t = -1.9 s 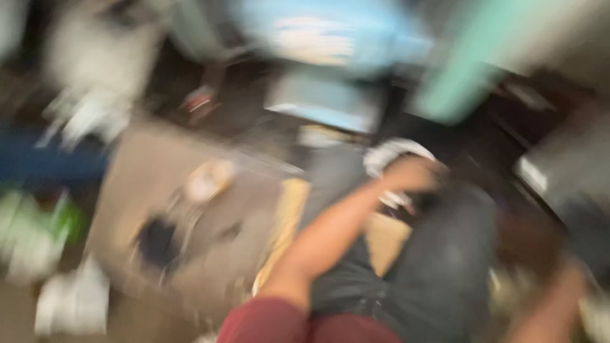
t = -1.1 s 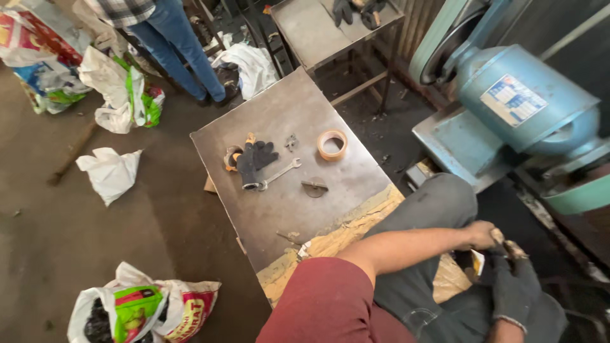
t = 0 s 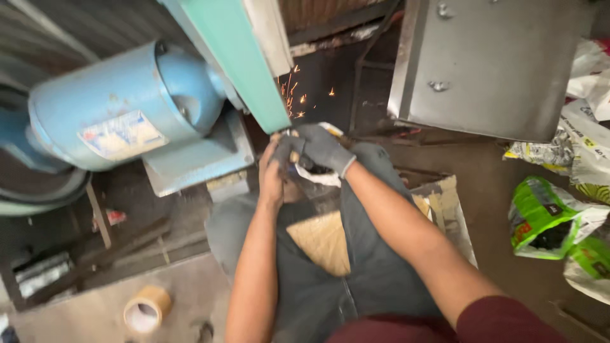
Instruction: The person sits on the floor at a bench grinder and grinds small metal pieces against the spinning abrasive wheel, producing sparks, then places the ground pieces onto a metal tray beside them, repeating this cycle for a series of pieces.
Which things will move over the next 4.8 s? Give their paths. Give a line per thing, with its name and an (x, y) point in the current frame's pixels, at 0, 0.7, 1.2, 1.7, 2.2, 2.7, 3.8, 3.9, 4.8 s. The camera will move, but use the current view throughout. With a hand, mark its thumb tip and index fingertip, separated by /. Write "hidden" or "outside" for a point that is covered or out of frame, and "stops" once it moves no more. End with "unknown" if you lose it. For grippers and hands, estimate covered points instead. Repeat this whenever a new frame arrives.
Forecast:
small curved metal piece: (285, 131) (290, 132) (301, 148) (289, 125) (298, 143) (286, 128) hidden hidden hidden
small curved metal piece: (438, 86) (438, 86) (438, 86) (438, 86) (438, 86) (438, 86) (438, 86) (423, 93) (281, 164)
left hand: (280, 152)/(284, 138) (287, 155)/(284, 138) (289, 154)/(293, 157) (272, 142)/(288, 128) (285, 150)/(281, 140) (277, 148)/(274, 138) (284, 169)/(289, 151) (297, 175)/(298, 157) (281, 159)/(274, 141)
right hand: (289, 137)/(291, 144) (293, 135)/(293, 140) (304, 157)/(298, 141) (296, 110)/(293, 113) (297, 154)/(302, 145) (291, 140)/(291, 140) (369, 100)/(372, 90) (427, 90)/(430, 71) (300, 177)/(303, 169)

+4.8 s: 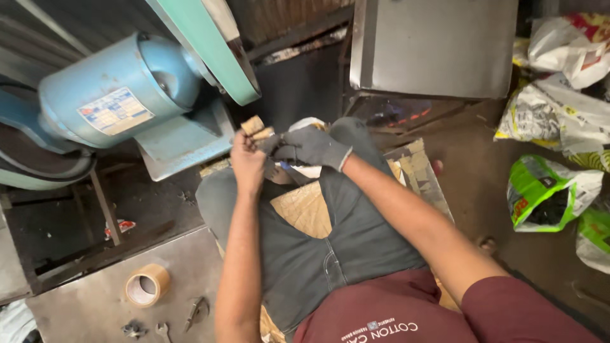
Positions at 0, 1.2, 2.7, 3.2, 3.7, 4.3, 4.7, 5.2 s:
small curved metal piece: (262, 143) (274, 128) (270, 118) (272, 111) hidden hidden hidden hidden
small curved metal piece: outside outside outside outside outside (321, 100) (278, 143) (267, 119)
left hand: (265, 143)/(257, 127) (267, 137)/(267, 131) (261, 136)/(259, 128) (261, 131)/(273, 118) (279, 155)/(278, 143) (290, 139)/(296, 132) (274, 148)/(266, 134) (261, 142)/(264, 131)
right hand: (281, 155)/(285, 149) (279, 122)/(276, 124) (273, 123)/(271, 113) (271, 90)/(270, 91) (360, 24)/(369, 33) (320, 106)/(325, 89) (288, 156)/(290, 151) (269, 128)/(271, 131)

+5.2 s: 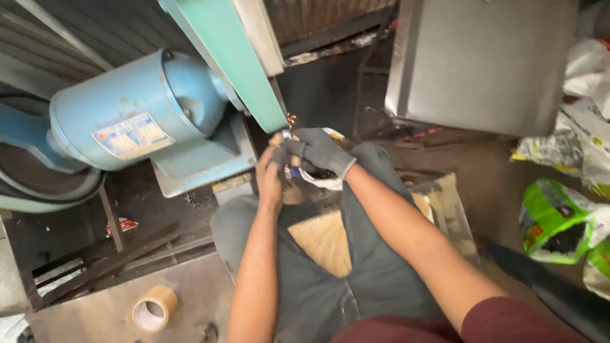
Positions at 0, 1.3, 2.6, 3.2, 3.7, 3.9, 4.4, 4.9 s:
small curved metal piece: (287, 134) hidden (288, 131) (301, 139) (292, 127) hidden hidden hidden
bunch of small metal pieces: outside outside outside outside outside outside outside (428, 73)
left hand: (278, 157)/(281, 145) (307, 140)/(312, 133) (279, 144)/(276, 139) (286, 152)/(291, 145) (273, 152)/(282, 137) (287, 173)/(284, 162) (305, 207)/(303, 188) (301, 201)/(300, 185)
right hand: (289, 146)/(290, 148) (328, 150)/(309, 144) (291, 139)/(292, 140) (302, 138)/(301, 130) (296, 117)/(292, 113) (344, 101)/(344, 94) outside (422, 65)/(431, 64)

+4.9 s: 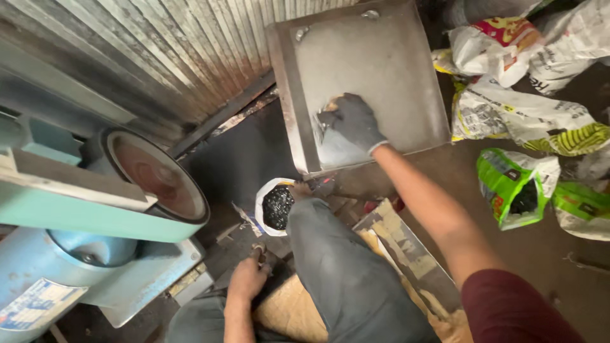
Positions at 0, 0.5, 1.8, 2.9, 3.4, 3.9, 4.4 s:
bunch of small metal pieces: (326, 120) (340, 139) stops
small curved metal piece: (301, 33) (301, 33) (252, 271) (205, 226) (216, 236) (213, 236) (212, 215)
left hand: (266, 267)/(261, 250) (267, 271)/(261, 252) (260, 235)/(243, 222) (220, 232)/(223, 215) (231, 238)/(228, 223) (231, 233)/(222, 222) (217, 228)/(224, 208)
right hand: (322, 111)/(330, 107) (351, 2)/(376, 1) (260, 237)/(250, 220) (224, 218)/(231, 220) (240, 230)/(245, 223) (238, 228)/(235, 213) (230, 201)/(227, 201)

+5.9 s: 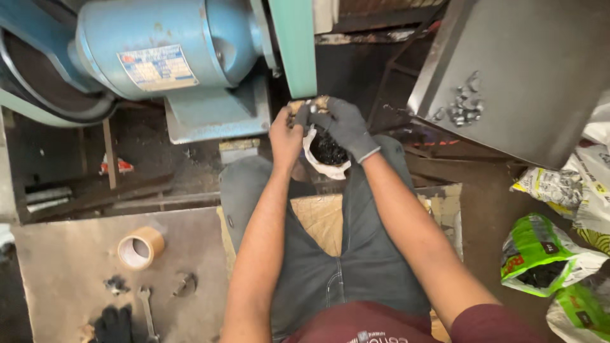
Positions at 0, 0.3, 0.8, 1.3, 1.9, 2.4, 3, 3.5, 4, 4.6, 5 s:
small curved metal piece: (312, 106) (319, 120) (309, 99) hidden hidden hidden hidden hidden hidden hidden hidden
small curved metal piece: hidden hidden hidden hidden (299, 136) (304, 109) (314, 120) (312, 115) (313, 102) (317, 125) (304, 107)
left hand: (298, 125)/(297, 111) (299, 129)/(305, 121) (287, 124)/(299, 115) (325, 161)/(329, 146) (290, 139)/(291, 120) (295, 127)/(300, 118) (298, 141)/(300, 123) (301, 132)/(297, 120) (296, 120)/(305, 109) (302, 134)/(302, 119) (294, 119)/(293, 112)
right hand: (314, 115)/(317, 109) (322, 118)/(325, 110) (327, 98)/(324, 91) (469, 67)/(478, 57) (309, 151)/(307, 145) (305, 121)/(309, 124) (314, 132)/(320, 134) (313, 132)/(318, 122) (324, 95)/(320, 97) (320, 137)/(323, 132) (310, 111)/(312, 115)

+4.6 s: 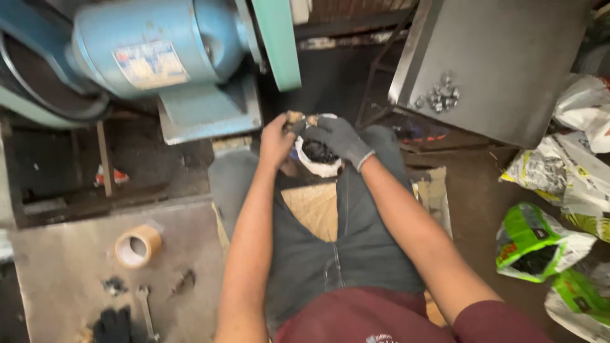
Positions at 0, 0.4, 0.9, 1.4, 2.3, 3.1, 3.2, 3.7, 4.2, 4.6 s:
small curved metal piece: (305, 121) (292, 105) (309, 113) (301, 98) hidden hidden hidden hidden hidden hidden
small curved metal piece: hidden hidden hidden hidden (318, 122) (294, 119) (294, 112) (297, 116) (302, 102) (304, 112)
left hand: (292, 130)/(291, 116) (283, 117)/(282, 110) (289, 127)/(295, 115) (277, 121)/(293, 106) (307, 136)/(309, 119) (283, 135)/(289, 123) (284, 130)/(292, 123) (288, 134)/(288, 126) (283, 118)/(295, 108) (287, 126)/(290, 116)
right hand: (308, 132)/(311, 127) (298, 108)/(300, 112) (309, 114)/(310, 103) (307, 84)/(305, 82) (327, 128)/(326, 106) (296, 132)/(299, 133) (296, 125)/(299, 126) (302, 133)/(304, 121) (308, 99)/(303, 98) (310, 117)/(308, 106)

